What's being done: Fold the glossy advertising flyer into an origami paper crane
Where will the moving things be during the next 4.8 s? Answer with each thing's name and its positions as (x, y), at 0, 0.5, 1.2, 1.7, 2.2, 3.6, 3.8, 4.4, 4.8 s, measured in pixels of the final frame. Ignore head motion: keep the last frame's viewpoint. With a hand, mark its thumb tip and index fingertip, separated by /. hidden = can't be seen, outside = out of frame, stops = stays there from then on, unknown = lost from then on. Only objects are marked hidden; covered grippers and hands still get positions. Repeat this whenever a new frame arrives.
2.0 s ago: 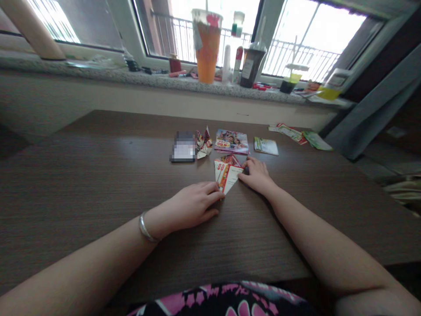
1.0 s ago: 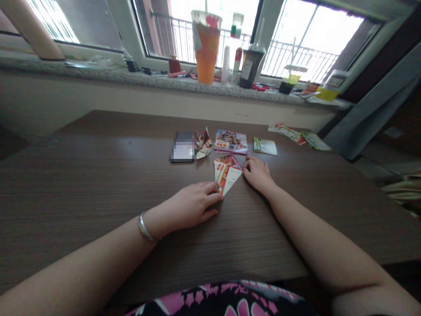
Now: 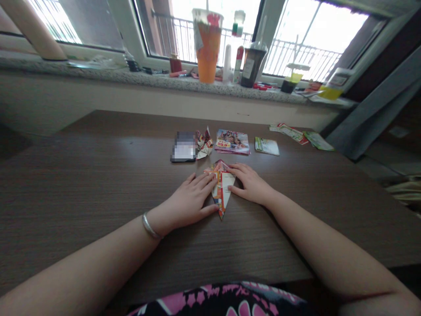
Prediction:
right hand: (228, 189)/(225, 169) (230, 191)/(226, 170) (229, 197)/(225, 171) (230, 193)/(226, 171) (233, 174)/(234, 180) (234, 193)/(229, 173) (235, 198)/(230, 177) (238, 196)/(236, 193) (240, 190)/(237, 192)

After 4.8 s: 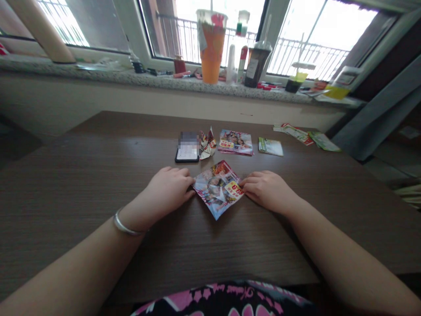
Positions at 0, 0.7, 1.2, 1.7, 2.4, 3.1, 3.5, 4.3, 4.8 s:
glossy advertising flyer sheet: (218, 189) (223, 178) (221, 179) (222, 177) (221, 184) (221, 182) (220, 179) stops
left hand: (196, 190)/(192, 188) (199, 183)/(193, 186) (205, 185)/(192, 186) (197, 185)/(191, 186) (206, 191)/(211, 191) (212, 205)/(219, 194) (218, 211)/(216, 199) (217, 194)/(212, 199) (209, 186)/(204, 191)
right hand: (243, 192)/(241, 194) (246, 185)/(248, 190) (242, 187)/(246, 184) (244, 184)/(243, 182) (239, 192)/(237, 194) (236, 197)/(235, 200) (234, 195)/(235, 199) (234, 199)/(232, 200) (235, 193)/(231, 189)

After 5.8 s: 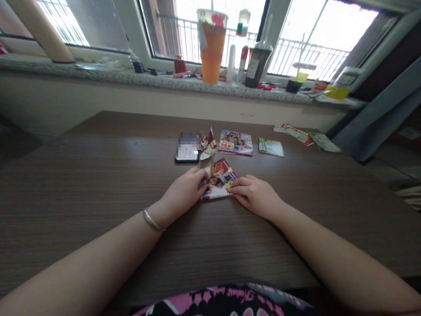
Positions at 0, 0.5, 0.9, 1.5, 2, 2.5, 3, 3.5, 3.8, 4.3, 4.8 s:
left hand: (208, 184)/(209, 182) (211, 191)/(215, 189) (210, 190)/(216, 186) (213, 196)/(220, 184) (214, 197)/(219, 185) (220, 203)/(224, 185) (222, 208)/(226, 188) (224, 211)/(229, 189) (220, 207)/(229, 191) stops
right hand: (233, 194)/(227, 193) (234, 192)/(227, 190) (233, 190)/(227, 186) (233, 188)/(229, 188) (233, 188)/(230, 187) (234, 188)/(232, 188) (235, 188)/(233, 189) (237, 186)/(235, 186) (238, 184)/(235, 185) (231, 186)/(237, 177) (238, 185)/(243, 180)

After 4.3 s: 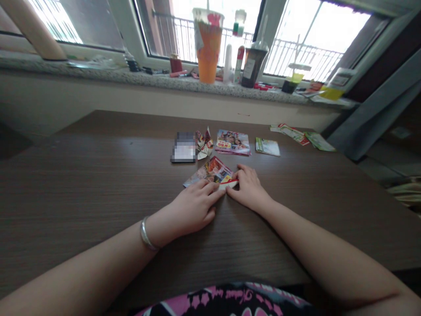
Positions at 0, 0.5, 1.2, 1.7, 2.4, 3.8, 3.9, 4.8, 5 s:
glossy advertising flyer sheet: (216, 174) (216, 175) (216, 176) (215, 176) (215, 175) (219, 178) (219, 178) (221, 195) (217, 195)
left hand: (215, 208)/(227, 190) (214, 208)/(225, 193) (213, 208)/(224, 194) (213, 209)/(224, 195) (217, 206)/(222, 197) (209, 205)/(216, 196) (208, 208)/(219, 195) (206, 193)/(218, 194) (209, 197)/(213, 194)
right hand: (228, 188)/(233, 178) (235, 186)/(239, 181) (242, 181)/(245, 180) (239, 178)/(240, 171) (230, 184)/(228, 167) (245, 182)/(236, 166) (247, 180)/(237, 164) (239, 183)/(229, 177) (237, 186)/(226, 182)

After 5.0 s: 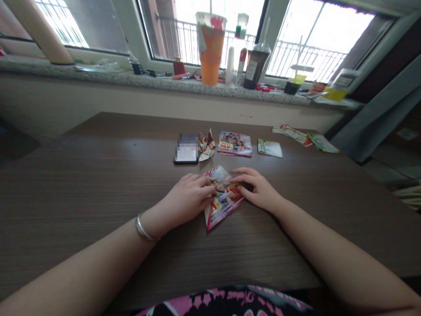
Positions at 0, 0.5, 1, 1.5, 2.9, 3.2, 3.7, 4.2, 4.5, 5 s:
glossy advertising flyer sheet: (220, 196) (222, 187) (225, 183) (228, 181) (233, 182) (233, 183) (235, 183) (237, 183) (239, 182) (242, 182)
left hand: (213, 198)/(216, 194) (216, 211)/(222, 184) (216, 197)/(217, 191) (214, 192)/(216, 192) (217, 209)/(228, 193) (218, 212)/(227, 196) (218, 218)/(227, 188) (221, 219)/(230, 192) (221, 219)/(232, 192) (219, 216)/(230, 194)
right hand: (240, 187)/(229, 183) (234, 196)/(228, 192) (233, 209)/(226, 197) (241, 207)/(223, 194) (239, 184)/(238, 189) (238, 184)/(239, 189) (242, 182)/(244, 187) (245, 181)/(247, 184) (246, 179)/(247, 182) (251, 178)/(251, 180)

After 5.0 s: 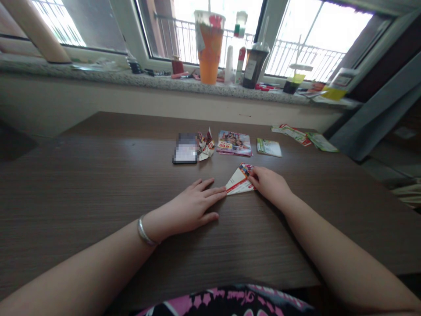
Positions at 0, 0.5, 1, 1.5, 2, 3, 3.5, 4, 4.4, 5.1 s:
glossy advertising flyer sheet: (241, 181) (238, 177) (240, 177) (241, 177) (240, 177) (240, 180) (235, 176) (234, 175) (233, 175) (230, 177)
left hand: (218, 216)/(230, 194) (219, 215)/(232, 193) (217, 213)/(231, 196) (219, 211)/(230, 196) (221, 211)/(229, 198) (215, 207)/(222, 202) (221, 218)/(229, 198) (224, 220)/(230, 201) (223, 220)/(230, 201) (224, 223)/(233, 199)
right hand: (250, 177)/(251, 179) (237, 183)/(236, 179) (234, 189)/(237, 189) (233, 187)/(236, 187) (232, 187)/(236, 186) (233, 189)/(236, 189) (234, 185)/(232, 168) (231, 195)/(236, 164) (230, 192)/(243, 159) (232, 191)/(238, 158)

